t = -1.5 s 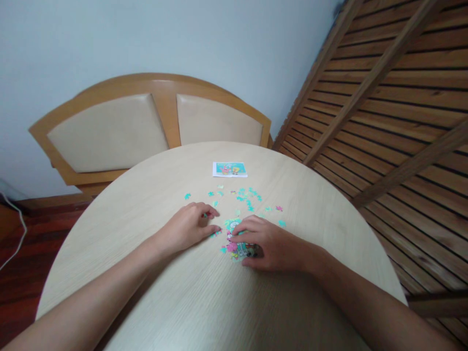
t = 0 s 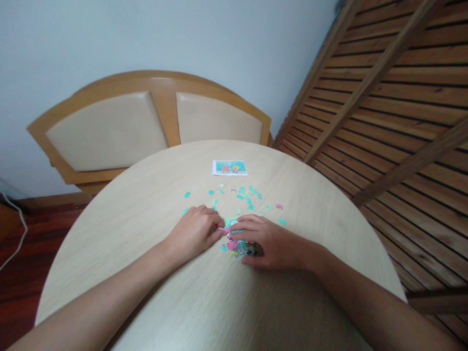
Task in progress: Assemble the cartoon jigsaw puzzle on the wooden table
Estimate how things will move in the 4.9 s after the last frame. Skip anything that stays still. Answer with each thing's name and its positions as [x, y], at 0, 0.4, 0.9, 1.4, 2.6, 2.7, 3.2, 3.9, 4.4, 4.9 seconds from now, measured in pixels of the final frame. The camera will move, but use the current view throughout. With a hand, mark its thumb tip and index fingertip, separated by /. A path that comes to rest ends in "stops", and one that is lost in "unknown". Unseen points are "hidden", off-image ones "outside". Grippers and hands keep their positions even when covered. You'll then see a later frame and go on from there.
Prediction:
left hand: [225, 231]/[222, 231] [224, 230]/[222, 231] [219, 224]/[222, 223] [210, 233]/[210, 229] [228, 225]/[230, 228] [228, 225]/[230, 228] [218, 225]/[222, 219] [217, 232]/[217, 230] [224, 236]/[224, 238] [227, 236]/[229, 237]

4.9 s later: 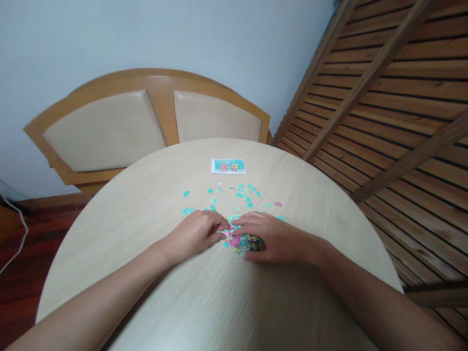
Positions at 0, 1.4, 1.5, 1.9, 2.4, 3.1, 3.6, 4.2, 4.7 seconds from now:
left hand: [226, 234]/[228, 235] [218, 228]/[224, 231] [215, 228]/[220, 231] [213, 227]/[218, 231] [214, 228]/[218, 232] [221, 228]/[226, 231] [218, 231]/[219, 235] [212, 227]/[217, 228] [223, 245]/[225, 224]
right hand: [246, 259]/[231, 237] [245, 259]/[232, 237] [245, 259]/[231, 237] [245, 259]/[231, 237] [245, 260]/[233, 235] [244, 259]/[232, 235] [244, 260]/[232, 236] [260, 214]/[256, 214] [278, 202]/[278, 203]

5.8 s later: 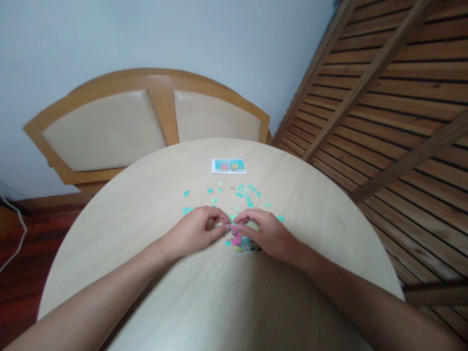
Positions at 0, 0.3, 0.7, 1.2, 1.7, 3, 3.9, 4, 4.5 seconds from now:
pink puzzle piece: [235, 227] [234, 228] [229, 233] [226, 233] [231, 237] [229, 244] stops
left hand: [230, 228]/[230, 228] [232, 228]/[231, 233] [226, 230]/[230, 235] [223, 232]/[227, 235] [231, 239]/[234, 235] [221, 245]/[222, 250] stops
right hand: [236, 225]/[233, 227] [237, 225]/[235, 225] [236, 237]/[234, 233] [238, 259]/[234, 238] [233, 235]/[236, 238] [239, 259]/[238, 246] stops

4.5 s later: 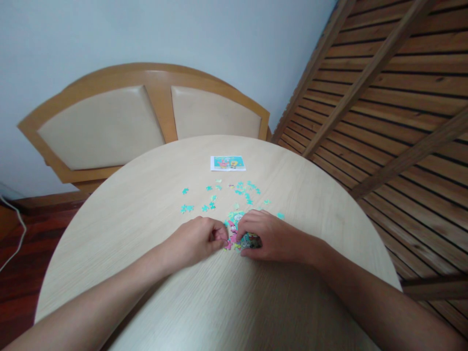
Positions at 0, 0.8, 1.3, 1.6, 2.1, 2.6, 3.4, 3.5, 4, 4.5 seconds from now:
pink puzzle piece: [228, 244] [229, 239] [231, 238] [231, 241] [229, 242] [231, 245] [227, 231] stops
left hand: [220, 242]/[219, 248] [224, 239]/[220, 243] [229, 242]/[228, 240] [226, 243]/[225, 243] [225, 244]/[225, 245] [223, 247]/[223, 250] [224, 230]/[220, 235] [223, 230]/[222, 233] [226, 225]/[228, 231] [226, 224]/[226, 231]
right hand: [242, 254]/[238, 242] [236, 245]/[237, 241] [234, 238]/[236, 240] [234, 239]/[236, 241] [235, 242]/[235, 241] [240, 252]/[239, 245] stops

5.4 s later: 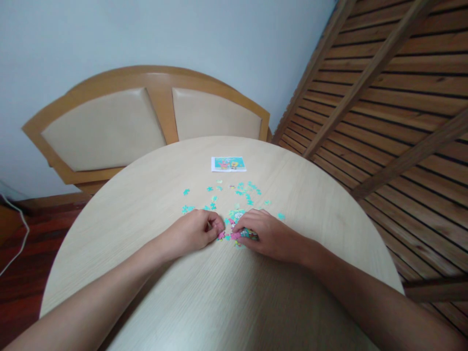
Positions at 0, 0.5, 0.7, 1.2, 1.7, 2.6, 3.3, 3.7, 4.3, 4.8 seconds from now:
pink puzzle piece: [222, 235] [219, 237] [220, 236] [224, 234] [230, 236] [230, 237] [229, 238] [231, 237] stops
teal puzzle piece: [232, 222] [230, 222] [229, 222] [239, 220] [263, 208] hidden hidden hidden hidden hidden
left hand: [217, 232]/[220, 237] [215, 234]/[217, 239] [215, 234]/[218, 239] [220, 231]/[225, 237] [228, 233]/[229, 240] [230, 239]/[230, 239] [226, 240]/[226, 237] [229, 240]/[230, 237] [229, 238]/[229, 242] [228, 238]/[233, 244]
right hand: [235, 239]/[233, 235] [232, 238]/[234, 235] [232, 239]/[234, 235] [243, 224]/[239, 225] [264, 209]/[260, 206] [248, 249]/[239, 234] stops

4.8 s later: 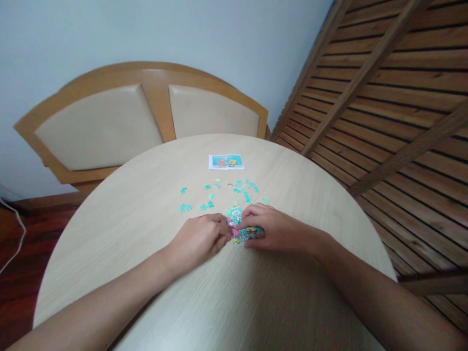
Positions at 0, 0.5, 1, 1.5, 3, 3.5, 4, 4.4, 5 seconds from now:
teal puzzle piece: hidden [263, 208] [261, 206] [231, 220] [226, 219] stops
left hand: [226, 235]/[231, 242] [224, 233]/[233, 234] [220, 225]/[224, 225] [230, 221]/[232, 225] [223, 223]/[232, 222] [221, 220]/[226, 222] [212, 222]/[214, 217] [213, 226]/[215, 227] [218, 227]/[219, 225]
right hand: [245, 246]/[237, 232] [267, 207]/[267, 205] [261, 208]/[261, 207] [233, 221]/[234, 221] [232, 234]/[231, 229] [234, 235]/[228, 232] [235, 235]/[227, 230] [237, 238]/[226, 227] [238, 238]/[228, 226]

